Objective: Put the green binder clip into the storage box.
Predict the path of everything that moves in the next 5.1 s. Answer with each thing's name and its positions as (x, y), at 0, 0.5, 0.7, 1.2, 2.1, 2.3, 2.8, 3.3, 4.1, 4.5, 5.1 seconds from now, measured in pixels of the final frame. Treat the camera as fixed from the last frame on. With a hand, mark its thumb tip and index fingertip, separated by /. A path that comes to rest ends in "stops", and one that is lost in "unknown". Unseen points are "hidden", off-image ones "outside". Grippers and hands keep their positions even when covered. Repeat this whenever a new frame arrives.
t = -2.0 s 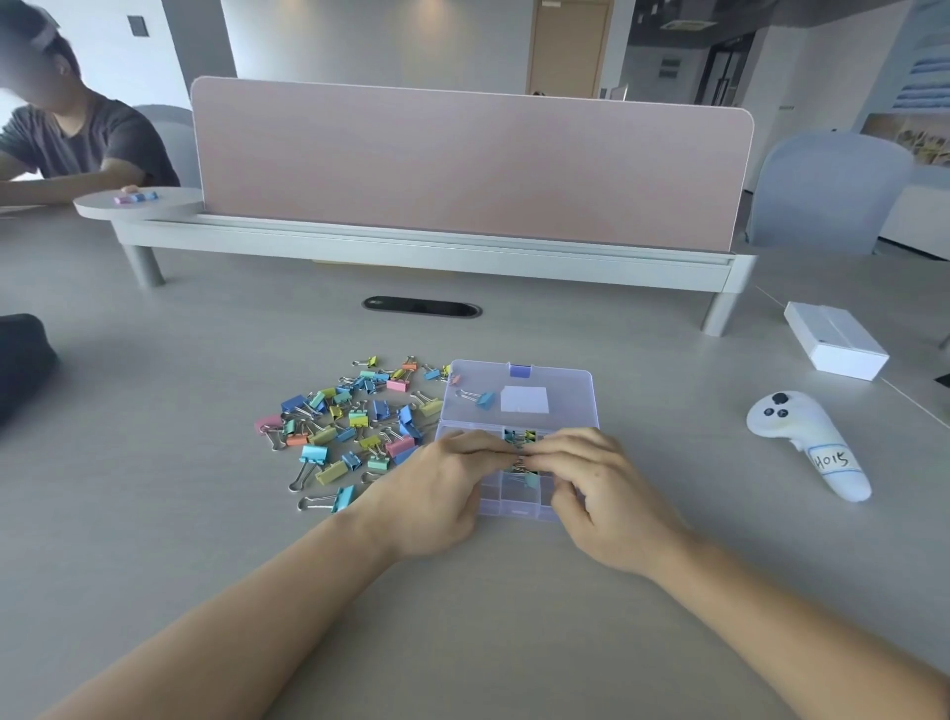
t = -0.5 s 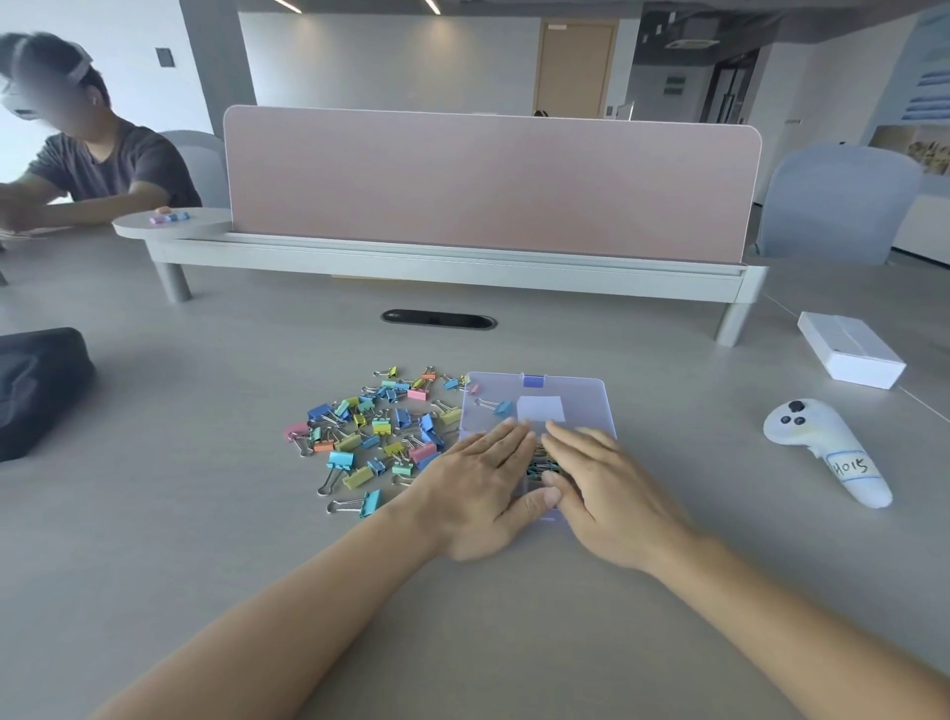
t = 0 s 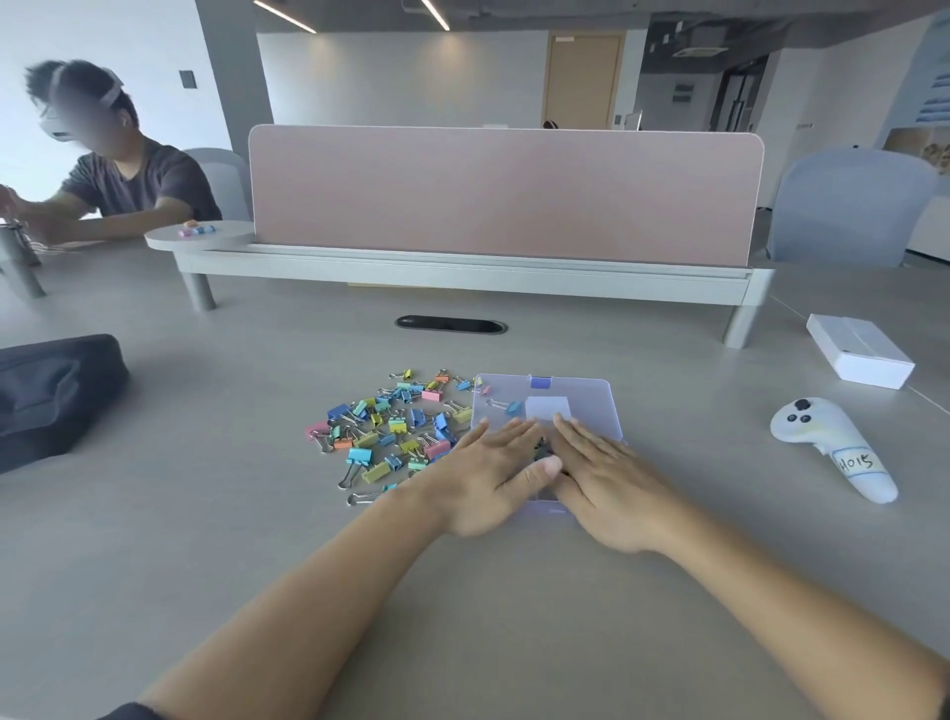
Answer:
mint green binder clip: hidden hidden hidden hidden (502, 425) (503, 409) (506, 406) (514, 421) (524, 453) (527, 470) (532, 480)
left hand: (555, 460)/(547, 419) (353, 408)/(370, 408) (371, 410)/(377, 415) (482, 416)/(490, 417) (501, 428)/(501, 426) (505, 417)/(496, 415) (506, 404)/(505, 412) (511, 416)/(516, 416) (510, 465)/(502, 451) (511, 455)/(517, 455) (509, 448)/(501, 451)
right hand: (558, 471)/(550, 420) (555, 472)/(542, 422) (553, 473)/(541, 424) (584, 425)/(564, 410) (550, 431)/(538, 423) (524, 409)/(517, 408) (515, 415)/(512, 410) (518, 422)/(523, 422) (534, 443)/(530, 445) (532, 464)/(522, 461) (540, 469)/(531, 475)

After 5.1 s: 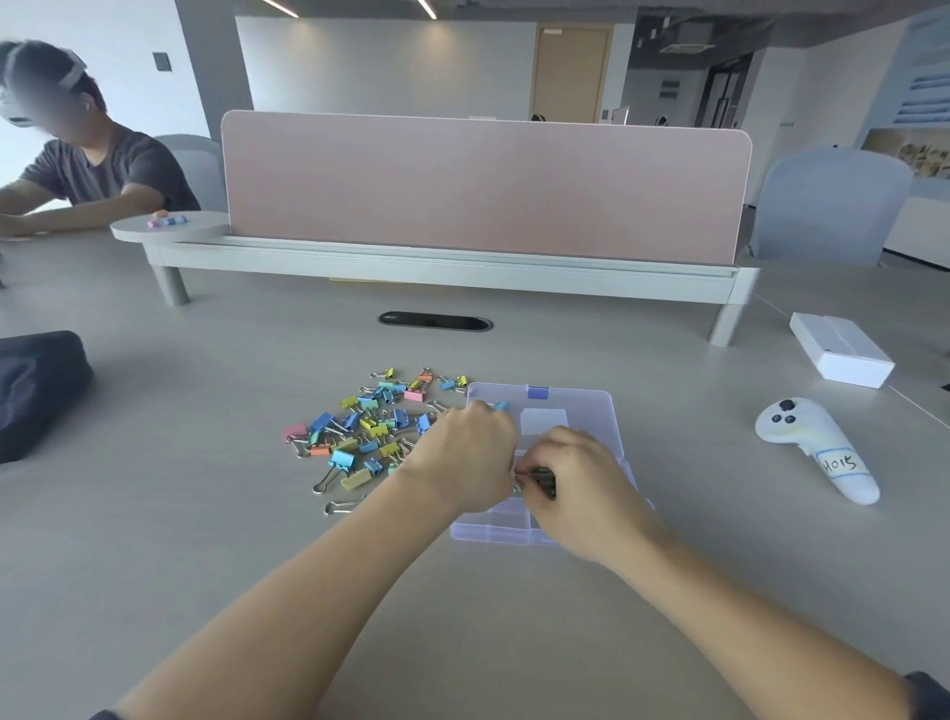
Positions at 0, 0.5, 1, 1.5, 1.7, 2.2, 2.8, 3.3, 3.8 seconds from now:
light blue binder clip: hidden hidden hidden hidden hidden hidden (456, 436) (524, 458) (516, 477)
left hand: (493, 452)/(485, 456) (504, 454)/(493, 443) (499, 458)/(492, 467) (397, 415)/(422, 406) (368, 411)/(387, 414) (363, 436)/(393, 436) (436, 444)/(472, 432) (503, 468)/(512, 458) (505, 465)/(523, 474)
right hand: (524, 474)/(515, 480) (525, 481)/(519, 492) (524, 478)/(526, 497) (531, 478)/(517, 482) (532, 478)/(518, 481) (531, 479)/(517, 481) (531, 478)/(515, 477) stops

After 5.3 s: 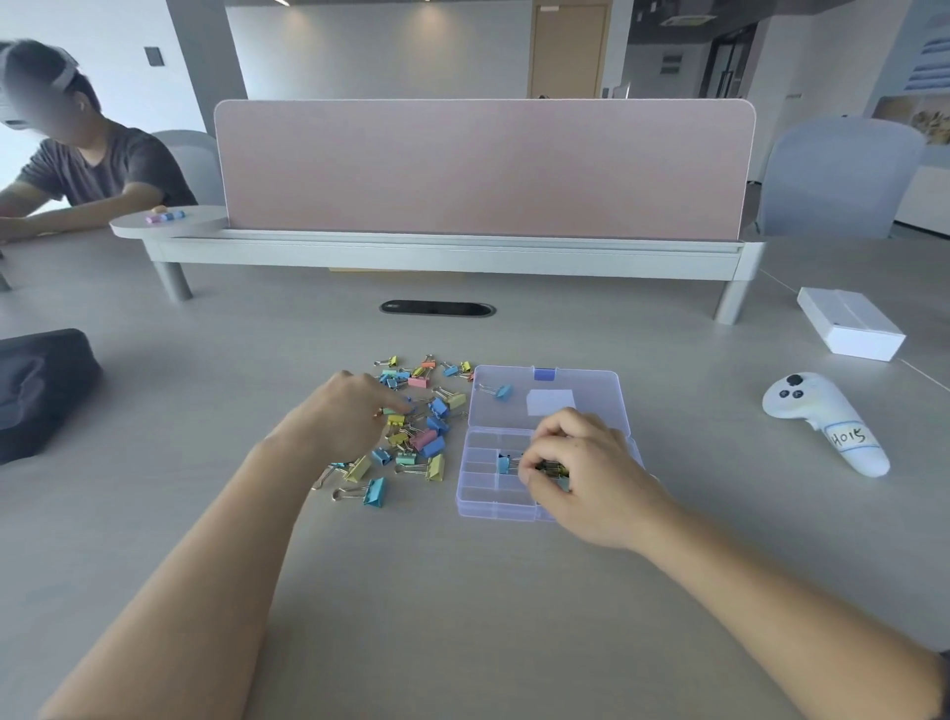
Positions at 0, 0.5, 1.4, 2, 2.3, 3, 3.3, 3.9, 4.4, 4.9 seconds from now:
yellow binder clip: hidden hidden hidden (506, 450) (507, 439) (505, 434) (510, 440) (523, 459) stops
left hand: (373, 409)/(415, 403) (389, 420)/(402, 427) (512, 445)/(496, 442) (498, 432)/(499, 429) (500, 427)/(507, 419) (499, 426)/(494, 425) (508, 432)/(497, 431) (505, 452)/(505, 455) (506, 447)/(516, 460) (506, 445)/(524, 456)
right hand: (526, 468)/(520, 477) (525, 466)/(519, 475) (523, 469)/(518, 476) (531, 450)/(511, 447) (526, 445)/(496, 433) (519, 441)/(506, 436) (525, 441)/(509, 440) (537, 448)/(517, 448) (541, 451)/(521, 452) (541, 457)/(524, 457)

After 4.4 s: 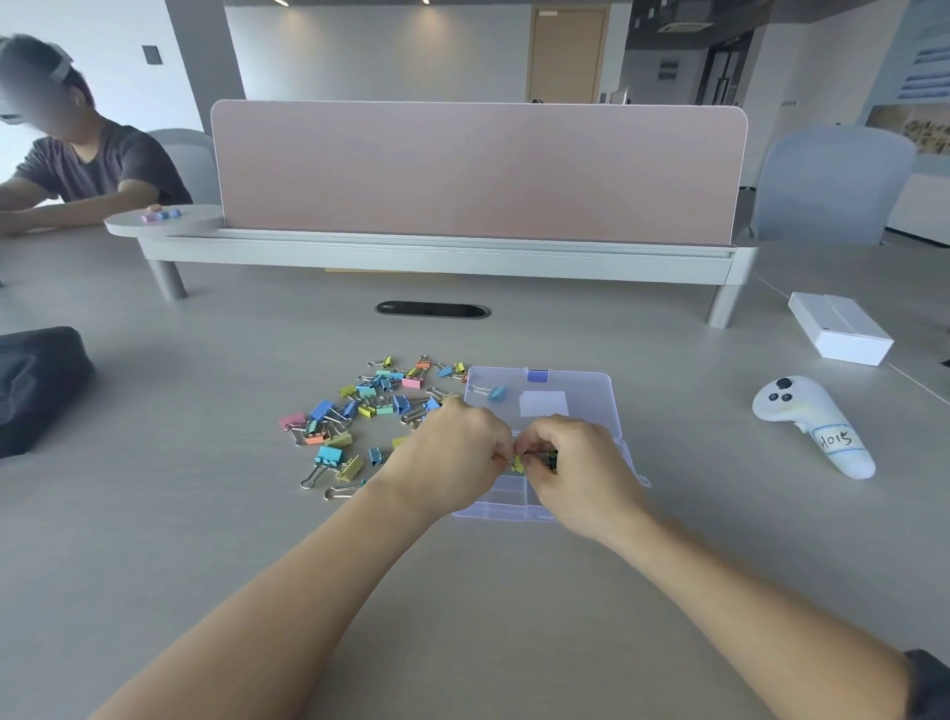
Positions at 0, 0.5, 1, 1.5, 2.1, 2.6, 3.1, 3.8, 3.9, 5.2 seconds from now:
left hand: (499, 448)/(508, 461) (498, 445)/(516, 456) (498, 436)/(516, 445) (512, 443)/(517, 412) (376, 389)/(389, 373) (395, 385)/(403, 383) (410, 404)/(406, 388) (495, 454)/(505, 457) (489, 450)/(505, 459) (489, 447)/(515, 459)
right hand: (532, 452)/(513, 453) (533, 458)/(516, 458) (560, 457)/(516, 462) (554, 463)/(510, 471) (549, 461)/(514, 472) (548, 457)/(512, 467) (550, 457)/(513, 466) (550, 454)/(521, 469) (550, 454)/(519, 468) (538, 460)/(509, 474)

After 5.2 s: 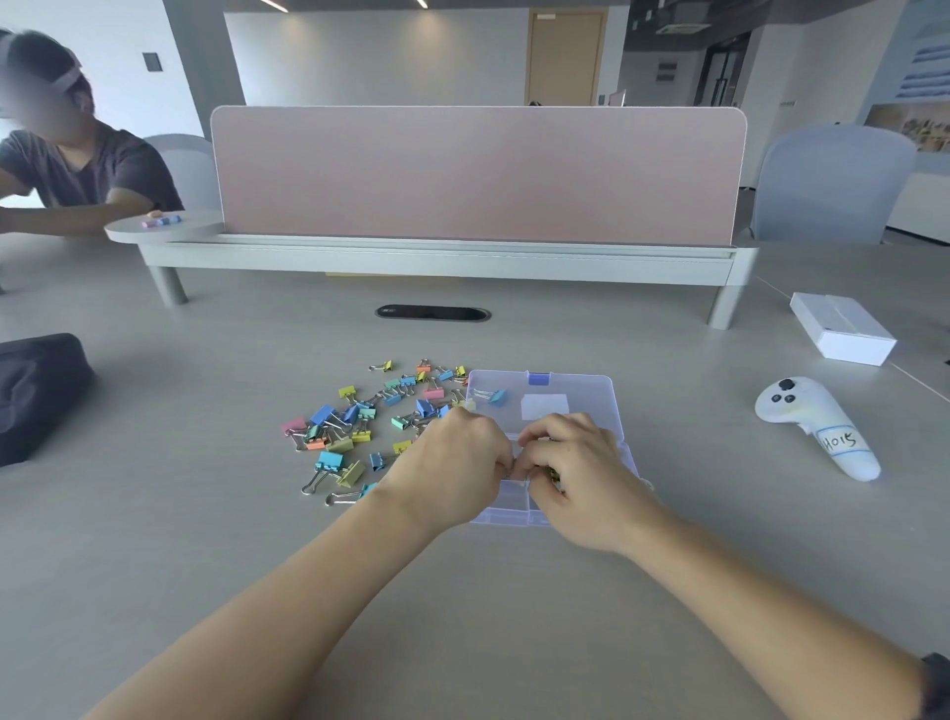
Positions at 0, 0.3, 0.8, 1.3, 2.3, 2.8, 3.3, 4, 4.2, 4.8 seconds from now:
orange binder clip: (316, 445) (316, 445) (316, 445) (316, 445) (441, 454) (507, 458) (508, 454) (516, 471) stops
left hand: (490, 452)/(517, 463) (498, 451)/(520, 446) (487, 454)/(507, 459) (311, 424)/(337, 417) (343, 416)/(367, 408) (505, 455)/(507, 452) (510, 455)/(506, 446) (497, 451)/(505, 435) (496, 451)/(506, 438) (488, 459)/(509, 447)
right hand: (540, 464)/(511, 478) (534, 462)/(501, 472) (513, 473)/(499, 480) (513, 472)/(505, 483) (512, 471)/(504, 484) (509, 473)/(503, 476) (518, 453)/(514, 457) (524, 464)/(513, 465) (528, 464)/(511, 472) (531, 462)/(506, 476)

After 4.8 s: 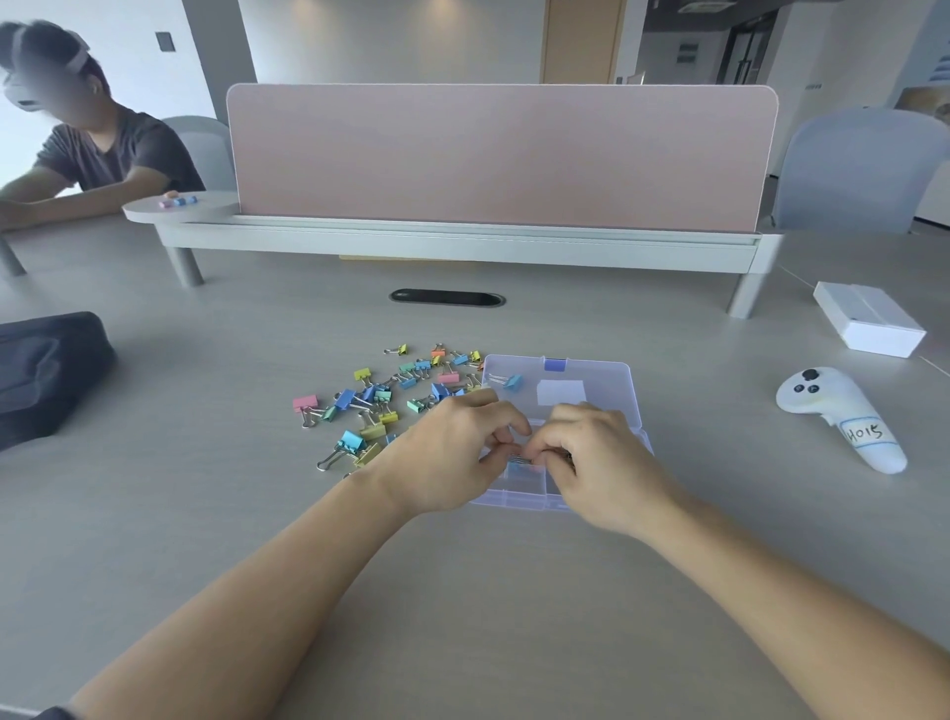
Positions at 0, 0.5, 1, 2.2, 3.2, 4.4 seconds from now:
mint green binder clip: (383, 395) (383, 395) (383, 395) (386, 404) (413, 388) (550, 433)
left hand: (505, 443)/(526, 431) (469, 442)/(513, 444) (473, 447)/(517, 454) (399, 403)/(409, 401) (419, 395)/(440, 372) (539, 459)/(542, 417)
right hand: (548, 447)/(522, 460) (565, 448)/(530, 452) (571, 452)/(530, 465) (561, 450)/(524, 458) (555, 450)/(524, 454) (568, 438)/(551, 423)

